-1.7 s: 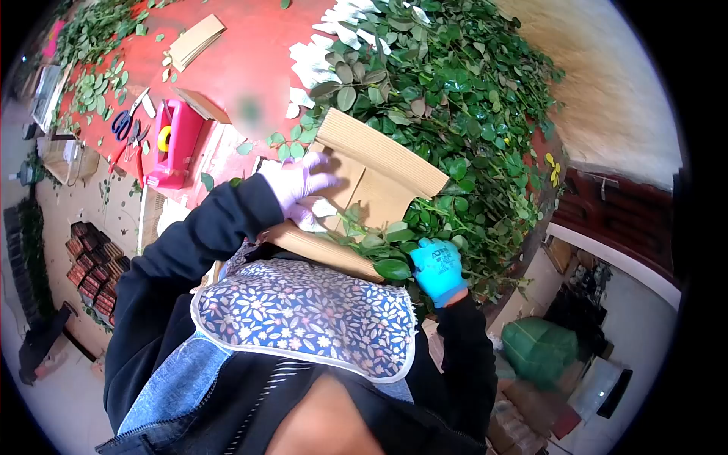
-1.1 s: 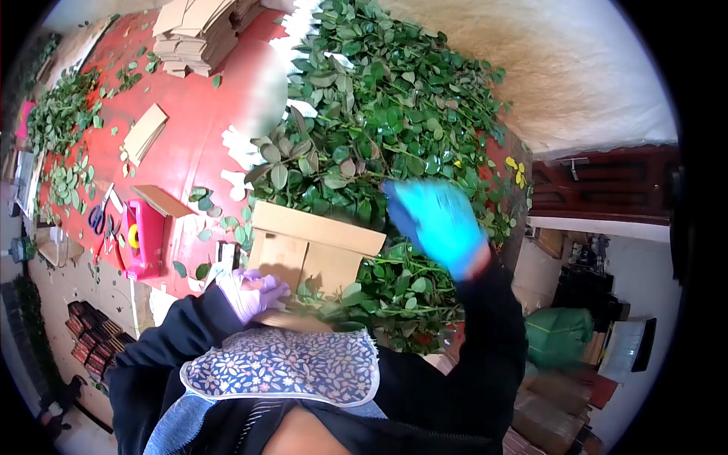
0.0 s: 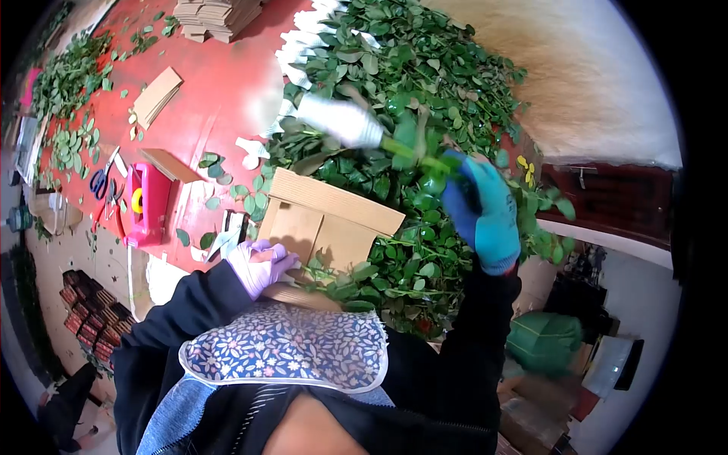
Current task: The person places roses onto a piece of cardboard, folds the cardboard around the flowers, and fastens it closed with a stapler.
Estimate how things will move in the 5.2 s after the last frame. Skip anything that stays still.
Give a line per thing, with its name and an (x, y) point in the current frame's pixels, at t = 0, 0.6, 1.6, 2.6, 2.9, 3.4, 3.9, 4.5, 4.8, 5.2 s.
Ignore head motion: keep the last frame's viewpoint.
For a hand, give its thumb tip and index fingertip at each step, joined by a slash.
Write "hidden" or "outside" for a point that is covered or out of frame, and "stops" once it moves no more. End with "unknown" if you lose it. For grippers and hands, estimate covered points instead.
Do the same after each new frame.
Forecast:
long-stemmed pink rose: (427, 159) (353, 273) (348, 262) (340, 259) stops
long-stemmed pink rose: hidden hidden hidden hidden hidden hidden hidden (402, 21) (423, 26) (419, 58)
long-stemmed pink rose: hidden hidden hidden hidden hidden hidden hidden (404, 13) (431, 22) (423, 49)
rose with white net sleeve: hidden hidden hidden (412, 63) (412, 63) (406, 65) (421, 61) (397, 121) stops
white net bud sleeve: hidden hidden hidden hidden hidden hidden hidden hidden outside (354, 8)
right hand: (446, 187)/(456, 158) (373, 268)/(374, 263) (365, 263)/(369, 261) (345, 143)/(349, 137) (389, 68)/(397, 58) (397, 67)/(408, 58) (415, 56)/(425, 53) (415, 43)/(416, 35) (446, 44)/(439, 46) (451, 75)/(445, 70)

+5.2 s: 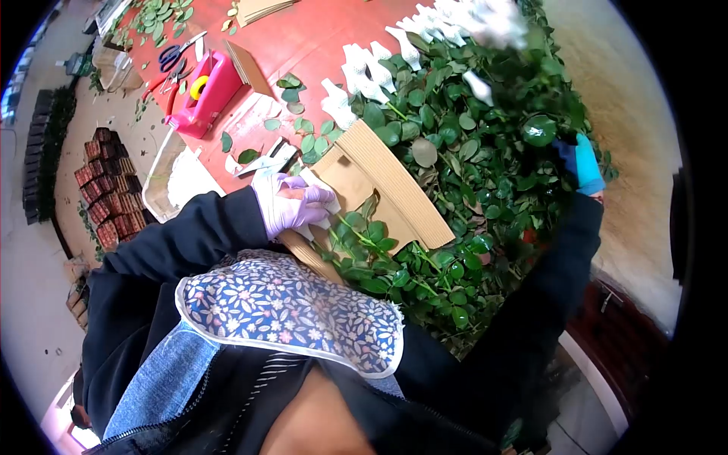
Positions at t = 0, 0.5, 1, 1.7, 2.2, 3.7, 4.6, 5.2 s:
long-stemmed pink rose: (540, 102) (587, 96) (601, 87) (582, 94) (643, 185) (416, 241) (405, 247) (387, 239)
long-stemmed pink rose: (548, 97) (591, 96) (607, 94) (583, 96) (652, 193) (435, 234) (421, 237) (405, 218)
white net bud sleeve: (504, 20) outside outside (521, 14) hidden (376, 155) (365, 157) (356, 166)
left hand: (308, 218)/(324, 215) (314, 229)/(336, 220) (317, 224)/(334, 215) (305, 223)/(331, 222) (362, 115)/(410, 78) (298, 216)/(321, 209) (309, 211)/(337, 211) (320, 213)/(345, 210)
right hand: (560, 137)/(557, 128) (585, 142)/(588, 130) (579, 124)/(582, 110) (602, 154)/(608, 127) (629, 215)/(649, 202) (439, 298)/(441, 268) (428, 294)/(452, 273) (375, 241)/(382, 222)

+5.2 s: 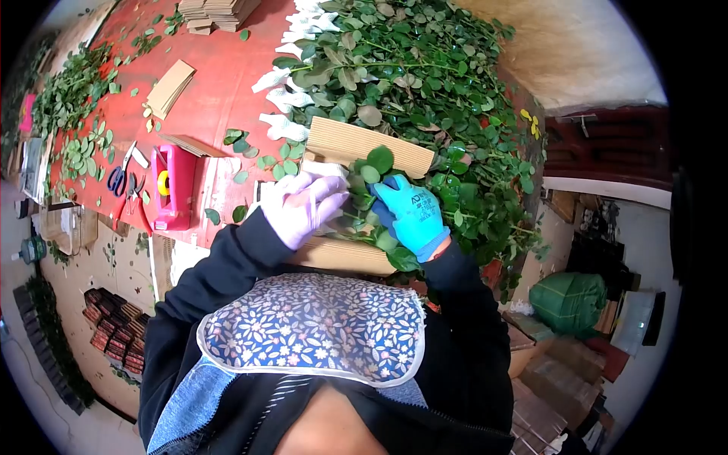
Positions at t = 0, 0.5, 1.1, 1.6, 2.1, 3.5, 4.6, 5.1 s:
long-stemmed pink rose: (381, 243) (381, 243) (381, 243) (381, 243) (381, 243) (381, 243) (381, 243) (357, 238)
long-stemmed pink rose: (387, 199) (396, 203) (396, 203) (386, 198) (387, 188) (376, 194) (375, 188) (384, 183)
long-stemmed pink rose: (389, 182) (406, 187) (574, 117) (425, 72) stops
white net bud sleeves: hidden hidden hidden (331, 212) (334, 201) (277, 202) (273, 200) (309, 229)
white net bud sleeve: (324, 169) (340, 161) (357, 95) (369, 45) stops
left hand: (324, 210)/(342, 193) (330, 209)/(352, 184) (337, 208)/(358, 190) (319, 202)/(338, 167) (326, 194)/(327, 159) (263, 171)/(257, 175) (263, 208)/(257, 209) (306, 227)/(298, 226)
right hand: (379, 206)/(374, 188) (396, 190)/(397, 180) (585, 140)/(604, 117) (373, 201)/(368, 179) (373, 190)/(372, 178) (371, 195)/(374, 174) (365, 215)/(368, 206) (339, 236)/(347, 234)

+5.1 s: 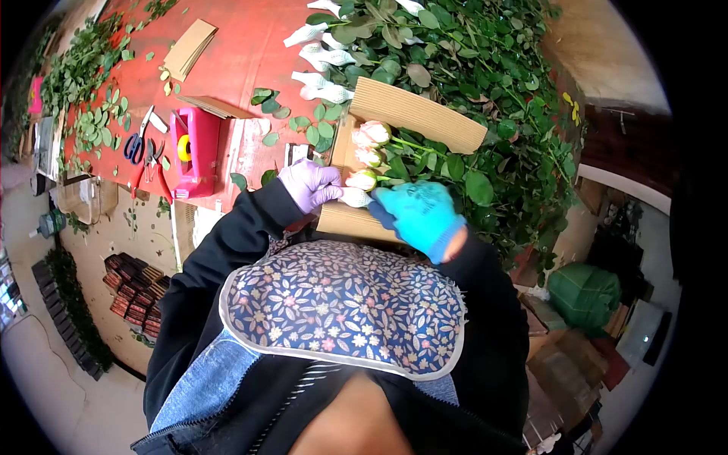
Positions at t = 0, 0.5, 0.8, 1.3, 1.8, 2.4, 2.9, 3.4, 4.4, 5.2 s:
long-stemmed pink rose: (398, 208) (383, 208) (395, 210) stops
long-stemmed pink rose: (427, 148) (427, 148) (427, 148) (427, 148) (427, 148) (427, 148) (418, 159) (447, 192) (590, 254) (608, 328)
long-stemmed pink rose: (466, 34) (466, 34) (466, 34) (466, 34) (462, 58) (441, 99) (427, 96) stops
white net bud sleeves: (345, 196) (250, 195) hidden hidden hidden hidden hidden hidden hidden hidden
white net bud sleeve: (411, 6) (411, 6) (411, 6) (411, 6) (345, 37) hidden hidden hidden hidden hidden
left hand: (342, 193)/(333, 192) (230, 195)/(229, 198) (200, 244)/(198, 232) (348, 195)/(382, 178) (302, 79)/(318, 43) (327, 192)/(351, 176) (372, 205)/(370, 204) (369, 174)/(383, 160) (378, 167)/(392, 159) (367, 162)/(382, 152)
right hand: (379, 206)/(387, 204) (374, 204)/(384, 205) (380, 207)/(388, 207) (488, 63)/(488, 46) (525, 104)/(517, 81) (472, 157)/(468, 128) (391, 160)/(394, 155) (415, 184)/(410, 167) (624, 288)/(624, 281) unknown

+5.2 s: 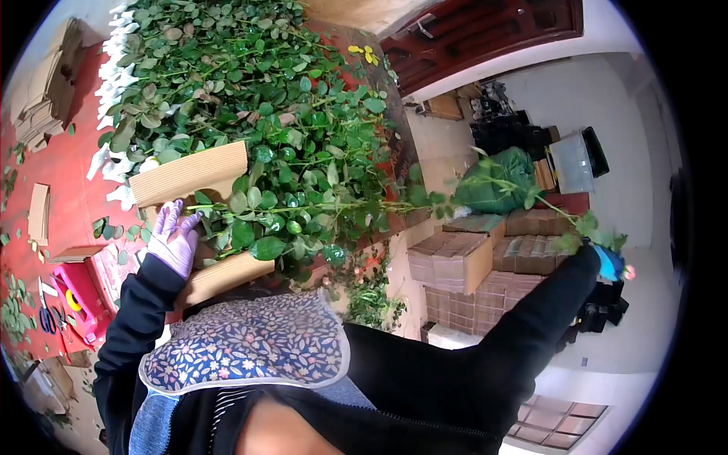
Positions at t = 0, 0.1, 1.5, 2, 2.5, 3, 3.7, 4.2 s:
long-stemmed pink rose: (529, 196) (556, 223) (256, 212) (215, 220) (222, 220) (218, 215) stops
left hand: (189, 236)/(196, 219) (189, 236)/(196, 218) (174, 286)/(189, 271) (155, 256)/(158, 232) (158, 253)/(163, 232) (180, 284)/(176, 273) (187, 281)/(186, 278) (193, 282)/(194, 261)
right hand: (623, 262)/(623, 253) (631, 275)/(631, 264) (271, 215)/(252, 207) (233, 246)/(212, 205) (230, 247)/(213, 212) (213, 256)/(206, 244) stops

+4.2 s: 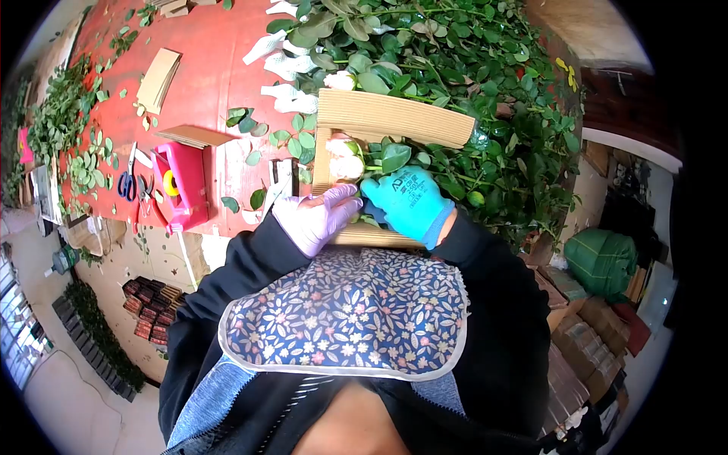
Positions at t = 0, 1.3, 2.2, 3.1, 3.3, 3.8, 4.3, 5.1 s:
long-stemmed pink rose: (404, 166) (397, 220) (404, 221) (395, 209) stops
long-stemmed pink rose: (404, 92) (404, 92) (404, 92) (404, 92) (404, 92) (424, 104) (443, 173) (409, 156)
left hand: (342, 222)/(354, 202) (333, 216)/(354, 199) (331, 212)/(360, 200) (344, 213)/(358, 182) (345, 212)/(359, 184) (344, 226)/(355, 198) (347, 206)/(353, 184) (349, 180)/(355, 161)
right hand: (368, 204)/(373, 191) (374, 169)/(363, 152) (397, 210)/(390, 197) (380, 176)/(378, 163) (402, 170)/(389, 140) (426, 103)/(421, 93) (451, 194)/(439, 168) (419, 169)/(409, 144)

